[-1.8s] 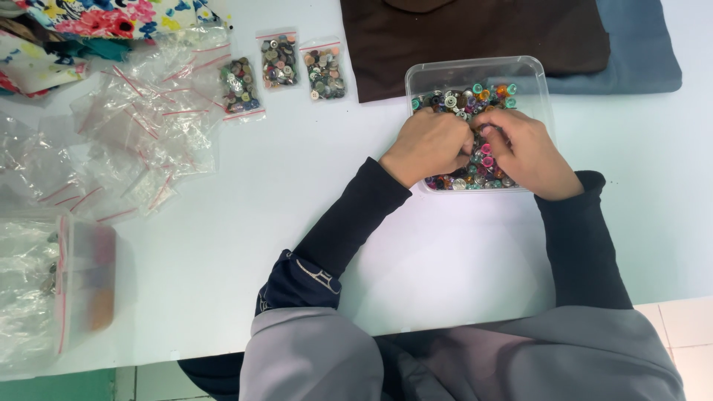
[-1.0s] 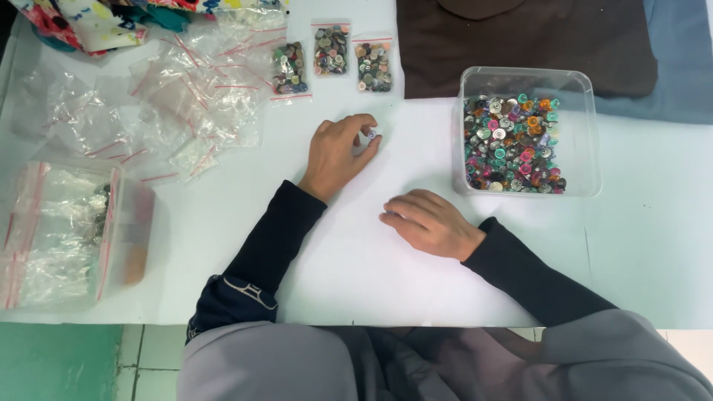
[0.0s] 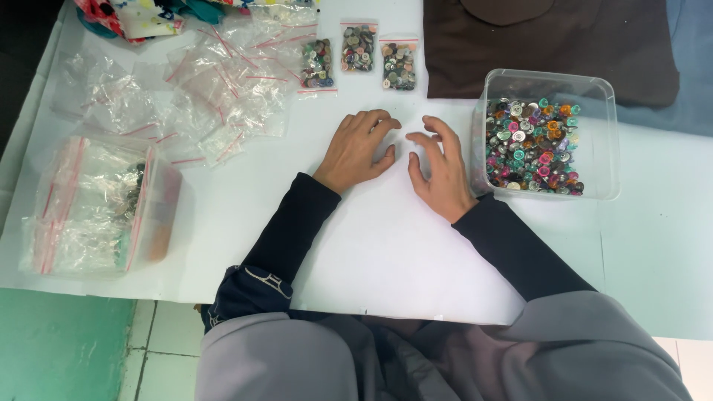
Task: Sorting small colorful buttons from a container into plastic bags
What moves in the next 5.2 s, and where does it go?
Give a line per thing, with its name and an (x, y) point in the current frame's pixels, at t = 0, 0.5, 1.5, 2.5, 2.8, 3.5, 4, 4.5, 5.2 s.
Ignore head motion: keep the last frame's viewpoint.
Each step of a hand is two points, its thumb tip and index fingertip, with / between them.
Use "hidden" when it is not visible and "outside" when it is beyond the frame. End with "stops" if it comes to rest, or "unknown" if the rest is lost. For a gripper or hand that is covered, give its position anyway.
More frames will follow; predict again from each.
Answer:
small purple button: hidden hidden hidden hidden hidden hidden hidden (395, 110) (332, 136)
small purple button: hidden hidden hidden hidden hidden hidden hidden (430, 154) (355, 142)
left hand: (392, 147)/(397, 127) (494, 165)/(519, 152) (512, 137)/(510, 125) (521, 140)/(551, 102) (496, 142)/(512, 146) (517, 128)/(532, 115) (535, 127)/(542, 123) (399, 113)/(396, 103) (340, 141)/(330, 132)
right hand: (414, 153)/(409, 136) (564, 112)/(541, 86) (526, 149)/(524, 119) (566, 127)/(539, 105) (561, 135)/(540, 127) (527, 167)/(526, 161) (574, 97)/(555, 97) (415, 161)/(414, 152) (355, 146)/(355, 137)

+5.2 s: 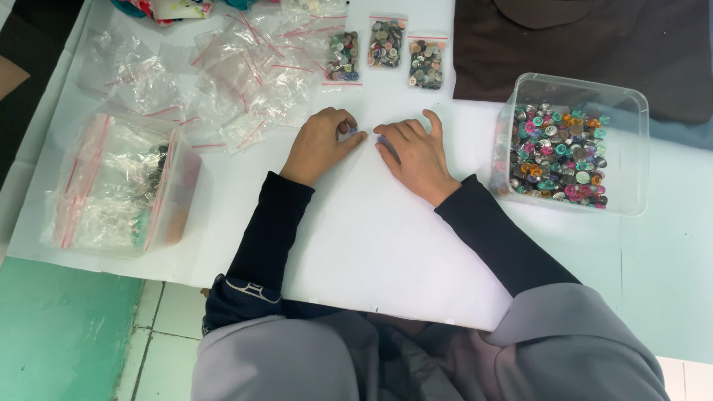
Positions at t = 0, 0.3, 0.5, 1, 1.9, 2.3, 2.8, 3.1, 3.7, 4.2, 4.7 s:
small purple button: (380, 138) (407, 134) stops
handful of colorful buttons: hidden hidden hidden hidden hidden hidden hidden hidden (569, 125) (583, 122) (586, 123)
left hand: (362, 136)/(352, 126) (356, 137)/(351, 127) (356, 136)/(351, 127) (354, 138)/(357, 123) (387, 136)/(391, 106) (544, 174)/(561, 158) (537, 173)/(524, 155) (535, 155)/(524, 151) (564, 149)/(560, 119) (575, 136)/(581, 119) (583, 128)/(581, 125)
right hand: (377, 142)/(378, 133) (395, 144)/(400, 124) (397, 144)/(398, 138) (407, 143)/(409, 127) (435, 156)/(432, 139) (541, 188)/(550, 156) (516, 200)/(531, 147) (532, 192)/(534, 155) (567, 144)/(560, 128) (584, 136)/(583, 111) (595, 117)/(586, 109)

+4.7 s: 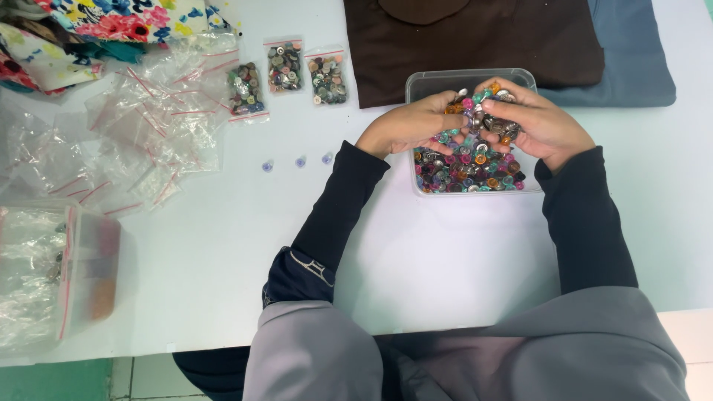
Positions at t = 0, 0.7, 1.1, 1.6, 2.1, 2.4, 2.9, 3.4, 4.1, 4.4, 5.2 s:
small purple button: hidden hidden hidden hidden hidden hidden (337, 172) (329, 173) (325, 170) stops
handful of colorful buttons: (476, 114) (467, 111) (457, 108) hidden hidden hidden hidden hidden hidden hidden hidden
left hand: (472, 120)/(474, 116) (475, 112)/(471, 114) (476, 110)/(468, 101) (483, 102)/(460, 78) (481, 105)/(457, 127) (465, 105)/(458, 119) (338, 177)/(338, 160) (330, 177)/(327, 167) (329, 175)/(328, 166) (425, 165)/(424, 146) (441, 130)/(437, 138)
right hand: (482, 107)/(473, 99) (472, 119)/(465, 108) (467, 114)/(451, 111) (480, 106)/(459, 92) (495, 101)/(480, 112) (493, 89)/(484, 98) (354, 221)/(344, 217) (346, 177)/(355, 167) (333, 201)/(336, 191) (437, 137)/(434, 129) (454, 146)/(449, 128)

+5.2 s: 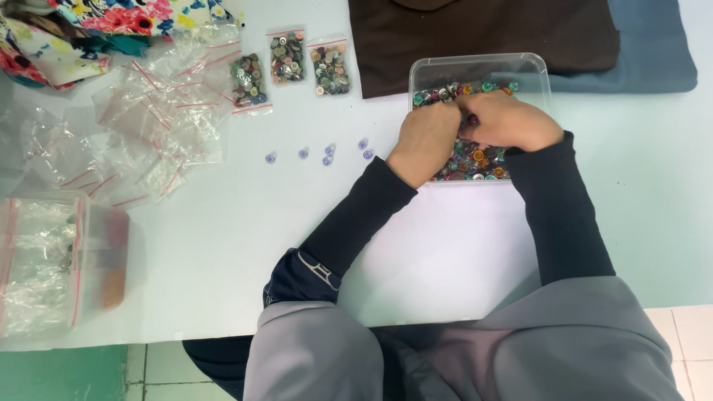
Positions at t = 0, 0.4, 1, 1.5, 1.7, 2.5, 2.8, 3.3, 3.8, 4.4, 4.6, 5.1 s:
small purple button: hidden hidden hidden hidden hidden hidden hidden hidden hidden (295, 152) (260, 156) (270, 168)
small purple button: hidden hidden hidden hidden hidden hidden hidden hidden hidden (334, 170) (304, 175) (306, 164)
left hand: (446, 120)/(443, 129) (444, 105)/(459, 102) (451, 141)/(446, 130) (448, 126)/(444, 129) (449, 102)/(446, 118) (476, 101)/(461, 95) (463, 99)/(455, 95) (436, 142)/(449, 148) (449, 98)/(460, 97) (294, 157)/(293, 148) (257, 161)/(252, 154) (268, 174)/(269, 167)
right hand: (459, 136)/(455, 118) (475, 112)/(462, 112) (459, 177)/(458, 144) (457, 143)/(463, 138) (468, 120)/(455, 114) (478, 102)/(455, 94) (477, 106)/(460, 92) (485, 111)/(473, 118) (480, 84)/(477, 94) (326, 182)/(318, 163) (296, 184)/(292, 175) (294, 170)/(297, 161)

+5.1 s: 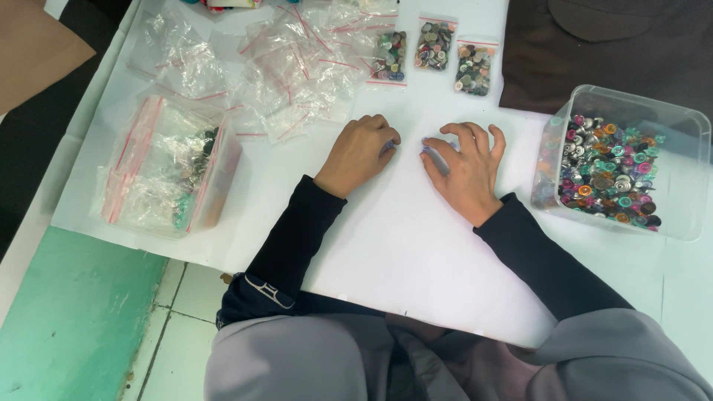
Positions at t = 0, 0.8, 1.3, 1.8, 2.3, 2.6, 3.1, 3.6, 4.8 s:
left hand: (391, 149)/(394, 142) (391, 147)/(398, 132) (400, 153)/(403, 126) (593, 173)/(619, 162) (579, 151)/(573, 156) (566, 154)/(560, 163) (610, 155)/(612, 144) (625, 139)/(631, 134) (656, 126)/(639, 142)
right hand: (423, 153)/(428, 145) (422, 151)/(420, 141) (431, 152)/(436, 133) (592, 187)/(595, 176) (554, 211)/(573, 166) (562, 207)/(579, 166) (650, 159)/(626, 143) (650, 143)/(637, 131) (652, 137)/(652, 128)

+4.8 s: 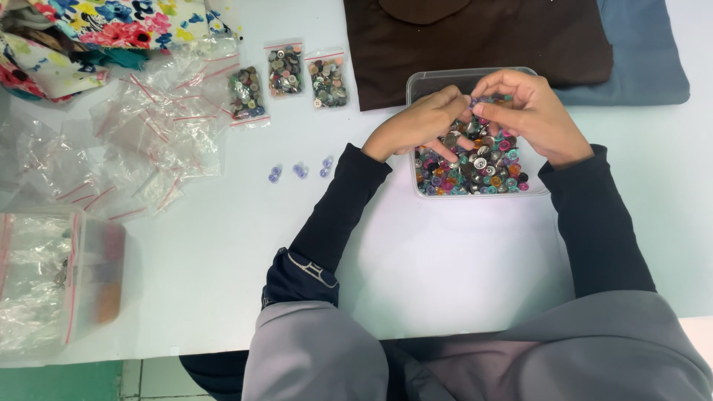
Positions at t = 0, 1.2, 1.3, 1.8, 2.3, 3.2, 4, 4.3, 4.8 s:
small purple button: hidden (331, 151) (287, 162) (241, 187) (243, 180) hidden hidden hidden hidden
small purple button: (476, 102) (373, 161) (323, 175) (239, 170) (242, 177) hidden hidden hidden hidden
clear zip bag with red strip: hidden hidden hidden hidden hidden (197, 151) (221, 166) (230, 185) (218, 201)
left hand: (471, 98)/(471, 114) (335, 163)/(328, 138) (289, 170)/(282, 145) (245, 193)/(237, 176) (247, 190)/(231, 166) (197, 170)/(194, 169) (188, 178)/(205, 179) (231, 186)/(232, 172) (195, 175)/(216, 183)
right hand: (473, 109)/(471, 99) (376, 169)/(359, 143) (328, 180)/(311, 165) (246, 171)/(237, 168) (245, 176)/(239, 172) (209, 162)/(206, 159) (222, 150)/(211, 139) (216, 187)/(192, 157) (225, 180)/(207, 160)

